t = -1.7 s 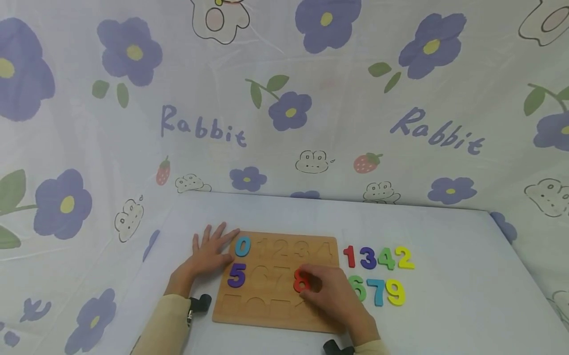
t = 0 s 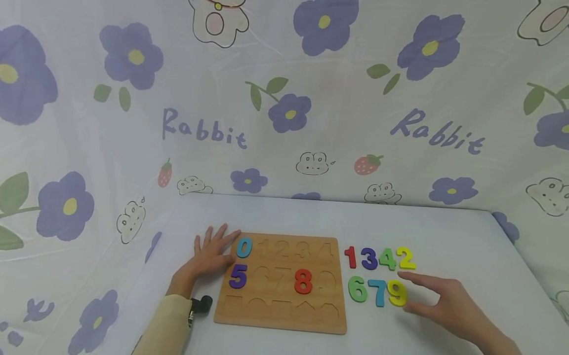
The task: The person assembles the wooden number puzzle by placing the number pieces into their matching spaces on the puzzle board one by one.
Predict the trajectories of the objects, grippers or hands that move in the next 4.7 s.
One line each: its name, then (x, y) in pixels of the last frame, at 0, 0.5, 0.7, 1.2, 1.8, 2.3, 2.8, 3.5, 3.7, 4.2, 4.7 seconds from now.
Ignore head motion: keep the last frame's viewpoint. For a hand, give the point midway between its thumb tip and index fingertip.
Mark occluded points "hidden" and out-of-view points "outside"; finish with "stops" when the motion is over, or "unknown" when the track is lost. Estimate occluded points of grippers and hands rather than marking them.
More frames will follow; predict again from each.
yellow number 9 piece: (397, 293) (397, 293) (397, 292) (403, 288) (397, 279) (361, 275) (337, 279) (327, 284) stops
right hand: (393, 280) (389, 281) (388, 282) (396, 279) (390, 270) (359, 265) (336, 268) (324, 273) (324, 273) (329, 270) (357, 273)

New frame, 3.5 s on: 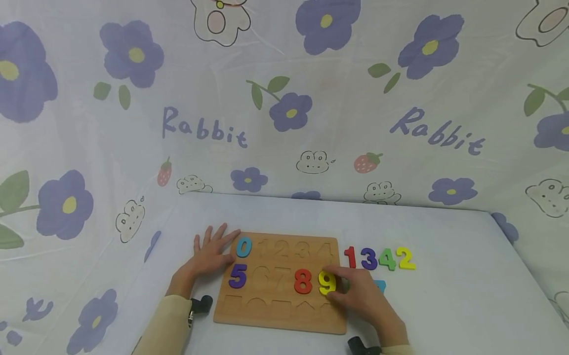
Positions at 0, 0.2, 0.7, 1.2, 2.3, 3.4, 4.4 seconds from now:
blue number 7 piece: (380, 286) (380, 286) (380, 286) (380, 286) (380, 286) (380, 288) (332, 269)
right hand: (324, 273) (324, 272) (329, 269) (357, 272) (373, 281) (373, 276) (330, 260)

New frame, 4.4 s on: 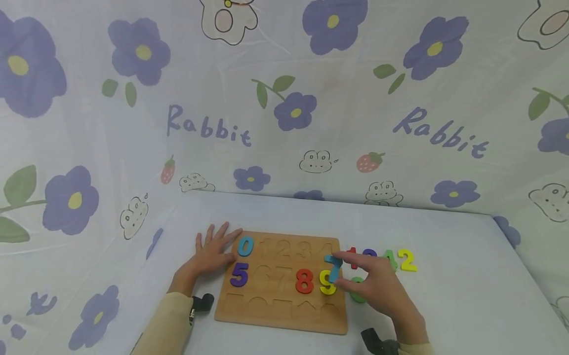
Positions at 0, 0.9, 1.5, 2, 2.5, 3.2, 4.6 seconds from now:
blue number 7 piece: (334, 268) (292, 273) (284, 277) stops
right hand: (332, 259) (292, 264) (284, 268) (284, 267) (301, 264) (353, 272) (372, 277)

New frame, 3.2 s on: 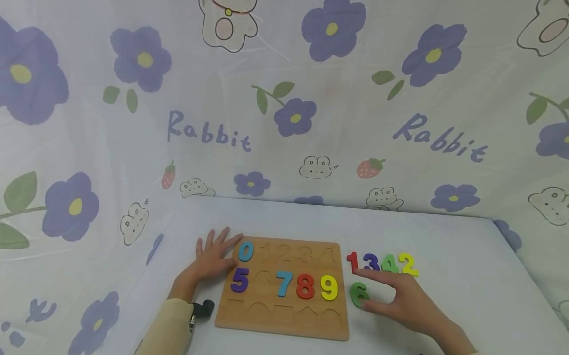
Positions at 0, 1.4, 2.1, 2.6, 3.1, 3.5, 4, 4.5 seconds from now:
green number 6 piece: (359, 295) (359, 295) (359, 295) (360, 295) (359, 293) (351, 284) (316, 271) (281, 271)
right hand: (354, 277) (373, 283) (360, 283) (356, 283) (356, 281) (350, 272) (319, 262) (287, 261)

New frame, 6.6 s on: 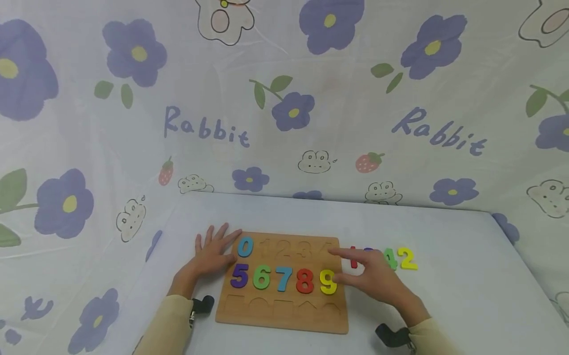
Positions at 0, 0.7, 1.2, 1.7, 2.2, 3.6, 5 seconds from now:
yellow number 2 piece: (407, 258) (407, 258) (407, 258) (407, 258) (406, 258) (364, 243) (284, 244)
right hand: (330, 256) (399, 249) (409, 251) (400, 251) (397, 251) (362, 236) (289, 237)

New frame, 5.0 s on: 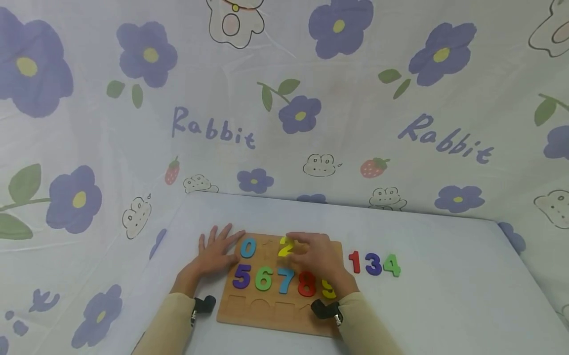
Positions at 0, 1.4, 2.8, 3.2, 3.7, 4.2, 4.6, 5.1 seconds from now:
green number 4 piece: (392, 265) (392, 265) (392, 265) (392, 265) (392, 264) (390, 261) (375, 255) (352, 249)
right hand: (292, 240) (289, 245) (389, 257) (390, 256) (386, 256) (386, 252) (372, 248) (351, 243)

